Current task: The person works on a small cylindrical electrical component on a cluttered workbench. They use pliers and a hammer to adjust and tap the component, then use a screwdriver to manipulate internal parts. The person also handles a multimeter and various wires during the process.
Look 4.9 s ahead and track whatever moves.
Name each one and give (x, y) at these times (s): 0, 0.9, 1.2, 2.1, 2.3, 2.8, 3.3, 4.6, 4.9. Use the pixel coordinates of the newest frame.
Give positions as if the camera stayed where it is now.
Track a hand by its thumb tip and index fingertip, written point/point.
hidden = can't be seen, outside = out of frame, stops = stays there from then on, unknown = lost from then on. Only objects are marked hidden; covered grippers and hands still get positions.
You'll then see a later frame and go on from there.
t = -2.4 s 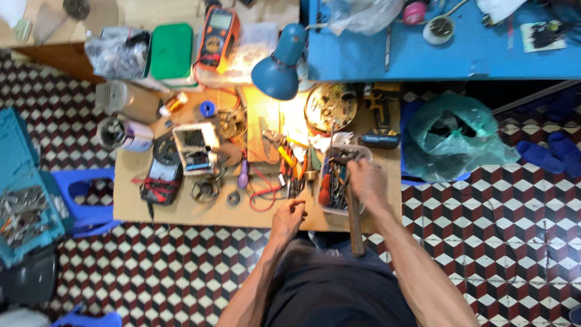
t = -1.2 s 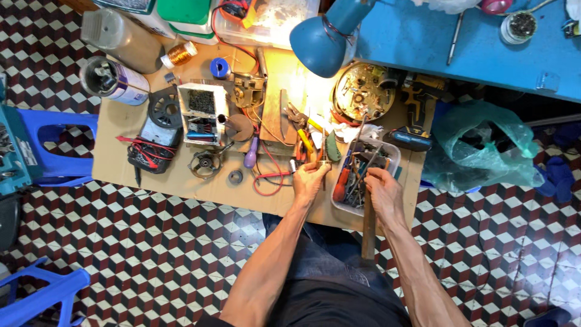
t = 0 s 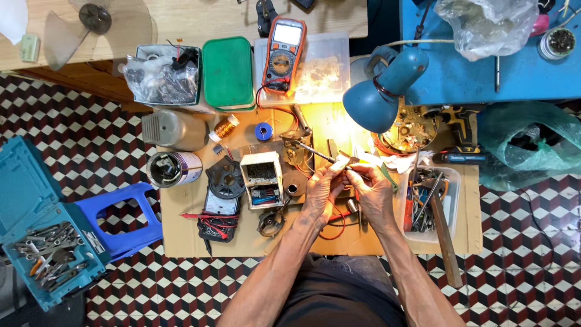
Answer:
long metal rod: (320, 154) (335, 147) (338, 150) (333, 151) (330, 151) (332, 149) (300, 129) (326, 179) (331, 168)
small cylindrical metal sleeve: (350, 163) (347, 161) (346, 161) hidden hidden hidden hidden (388, 139) (342, 179)
left hand: (337, 165)/(338, 164) (340, 158)/(345, 151) (335, 156)/(343, 153) (333, 154)/(342, 154) (334, 152)/(340, 151) (339, 147)/(341, 148) (304, 128)/(308, 129) (334, 184)/(334, 182) (332, 172)/(340, 171)
right hand: (350, 174)/(350, 168) (349, 165)/(338, 167) (351, 167)/(339, 167) (341, 168)/(330, 170) (337, 166)/(329, 169) (339, 185)/(346, 186) (345, 176)/(344, 182) (388, 141)/(397, 133) (357, 185)/(360, 178)

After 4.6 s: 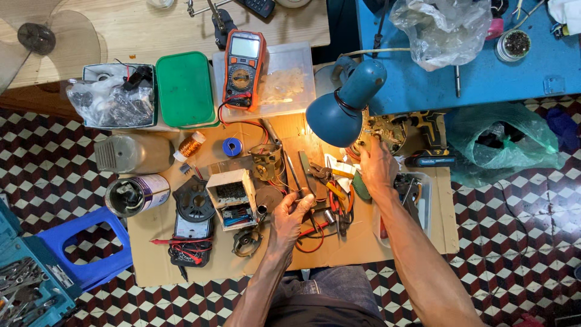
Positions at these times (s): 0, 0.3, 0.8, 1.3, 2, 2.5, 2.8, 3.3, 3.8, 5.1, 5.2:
long metal rod: (300, 192) (306, 179) (326, 175) (324, 178) (316, 191) (343, 209) (341, 211) (343, 217) (339, 209) (349, 219) (347, 218)
small cylindrical metal sleeve: (361, 144) (317, 190) (336, 185) (334, 194) (330, 205) (352, 220) (344, 223) (345, 231) (353, 226) (376, 239) (374, 238)
left hand: (308, 197)/(310, 193) (307, 183)/(316, 181) (317, 179)/(331, 180) (321, 185)/(335, 181) (322, 196)/(327, 197) (342, 201)/(345, 209) (331, 210)/(345, 208) (339, 217)/(349, 217) (338, 209)/(341, 198) (336, 214)/(342, 206) (335, 213)/(339, 206)
right hand: (361, 147)/(370, 138) (332, 195)/(335, 187) (327, 198)/(333, 186) (336, 195)/(327, 203) (321, 210)/(323, 215) (348, 222)/(340, 228) (356, 219)/(337, 225) (356, 229)/(338, 236) (341, 238)/(349, 231) (376, 242)/(368, 249) (372, 244)/(366, 247)

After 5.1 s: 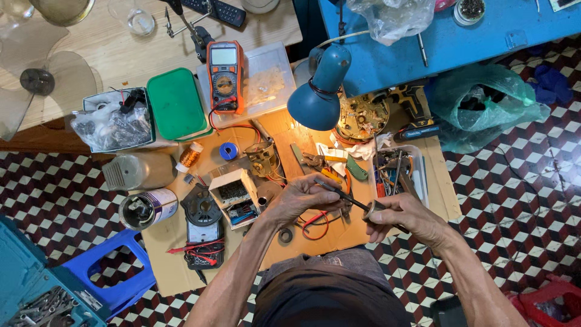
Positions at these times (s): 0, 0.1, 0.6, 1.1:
long metal rod: (346, 198) (345, 198) (329, 176) (328, 183)
small cylindrical metal sleeve: (374, 213) (373, 213) (353, 187) (355, 187)
left hand: (332, 196)/(338, 188) (332, 195)/(335, 189) (321, 177)/(320, 172) (317, 184)/(321, 176)
right hand: (374, 215)/(369, 224) (370, 218)/(367, 223) (346, 200)/(352, 179) (349, 199)/(356, 178)

